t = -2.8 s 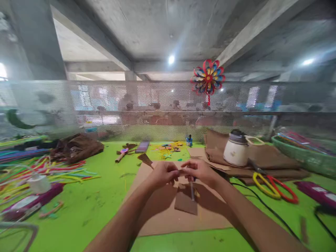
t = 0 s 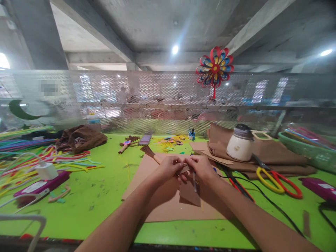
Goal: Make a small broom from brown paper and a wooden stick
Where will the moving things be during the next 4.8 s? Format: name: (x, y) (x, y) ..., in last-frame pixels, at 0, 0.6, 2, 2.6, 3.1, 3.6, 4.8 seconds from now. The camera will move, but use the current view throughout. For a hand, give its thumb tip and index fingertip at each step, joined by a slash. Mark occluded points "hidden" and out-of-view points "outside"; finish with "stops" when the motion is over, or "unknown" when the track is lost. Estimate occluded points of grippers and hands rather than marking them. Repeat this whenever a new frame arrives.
right hand: (184, 159)/(185, 165) (185, 160)/(188, 167) (187, 162)/(185, 163) (188, 158)/(190, 161) (191, 155)/(193, 158) (191, 155)/(194, 158) (185, 167)/(188, 175)

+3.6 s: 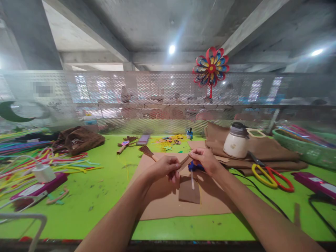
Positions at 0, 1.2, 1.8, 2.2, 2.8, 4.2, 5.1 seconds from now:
left hand: (184, 165)/(179, 171) (183, 165)/(181, 167) (179, 162)/(178, 161) (185, 162)/(181, 161) (185, 162)/(183, 160) (184, 160)/(183, 167) (186, 165)/(184, 170)
right hand: (189, 154)/(191, 157) (183, 166)/(186, 173) (188, 161)/(184, 159) (185, 162)/(182, 158) (186, 162)/(183, 158) (183, 157)/(185, 163) (186, 157)/(189, 165)

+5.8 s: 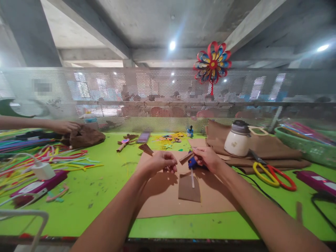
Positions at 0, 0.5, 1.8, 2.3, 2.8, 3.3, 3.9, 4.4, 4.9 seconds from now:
small rolled brown paper piece: (186, 158) (181, 165) (182, 158) (183, 158) (184, 160) (180, 159) (184, 156) (184, 159) (184, 160)
left hand: (178, 162)/(176, 165) (186, 162)/(187, 172) (180, 159)/(178, 166) (185, 158)/(184, 167) (185, 162)/(180, 170) (183, 156)/(180, 162) (185, 156)/(187, 161) (186, 159)/(186, 160) (186, 159)/(185, 160)
right hand: (191, 149)/(195, 156) (187, 155)/(188, 162) (186, 155)/(189, 160) (184, 157)/(188, 163) (184, 158)/(191, 164) (188, 157)/(183, 150) (187, 157)/(188, 158) (185, 160)/(184, 158) (186, 160)/(183, 157)

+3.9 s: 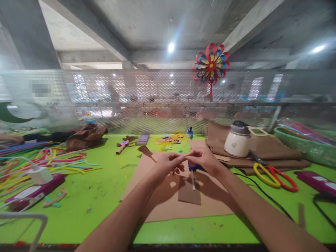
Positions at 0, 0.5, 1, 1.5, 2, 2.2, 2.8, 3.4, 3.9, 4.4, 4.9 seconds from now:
small rolled brown paper piece: (184, 158) (185, 161) (184, 162) (184, 155) (183, 179) (179, 170) (166, 188) stops
left hand: (185, 158)/(187, 163) (186, 161)/(187, 162) (186, 161)/(186, 162) (186, 159)/(184, 160) (179, 173)/(180, 174) (176, 170)/(176, 172) (163, 187)/(164, 193) (163, 188)/(165, 193) (163, 188)/(162, 194) stops
right hand: (188, 159)/(189, 160) (186, 162)/(184, 160) (186, 162)/(183, 159) (184, 157)/(184, 158) (184, 178)/(181, 182) (182, 173)/(182, 179) (168, 188)/(171, 195) (171, 190)/(171, 195) (171, 190)/(170, 192) (176, 191)/(177, 195) (171, 190)/(173, 192)

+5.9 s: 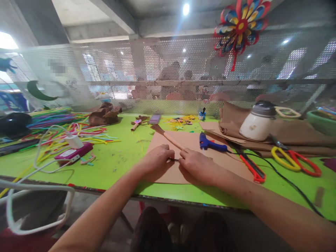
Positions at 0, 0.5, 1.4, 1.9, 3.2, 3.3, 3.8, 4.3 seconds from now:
small rolled brown paper piece: (176, 160) (175, 155) (181, 146) (184, 144) (185, 145) (185, 145) (185, 145) (188, 143)
left hand: (175, 161)/(172, 164) (175, 147)/(173, 157) (181, 144)/(180, 151) (183, 143)/(182, 151) (184, 146)/(184, 149) (183, 146)/(184, 150) (185, 147)/(186, 151) (183, 147)/(189, 148)
right hand: (185, 166)/(183, 166) (184, 161)/(179, 160) (186, 148)/(181, 147) (186, 141)/(185, 145) (187, 145)/(186, 146) (186, 146)/(185, 146) (186, 145)/(187, 149) (192, 141)/(195, 143)

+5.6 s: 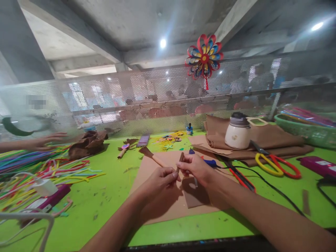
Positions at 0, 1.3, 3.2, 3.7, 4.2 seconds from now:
small rolled brown paper piece: (180, 165) (185, 174) (170, 161) (162, 153) (155, 151)
left hand: (179, 174)/(180, 183) (188, 173)/(186, 173) (171, 162)/(169, 161) (163, 155)/(162, 155) (155, 152)/(155, 151)
right hand: (176, 165)/(181, 168) (181, 160)/(186, 165) (270, 162)/(270, 162) unknown

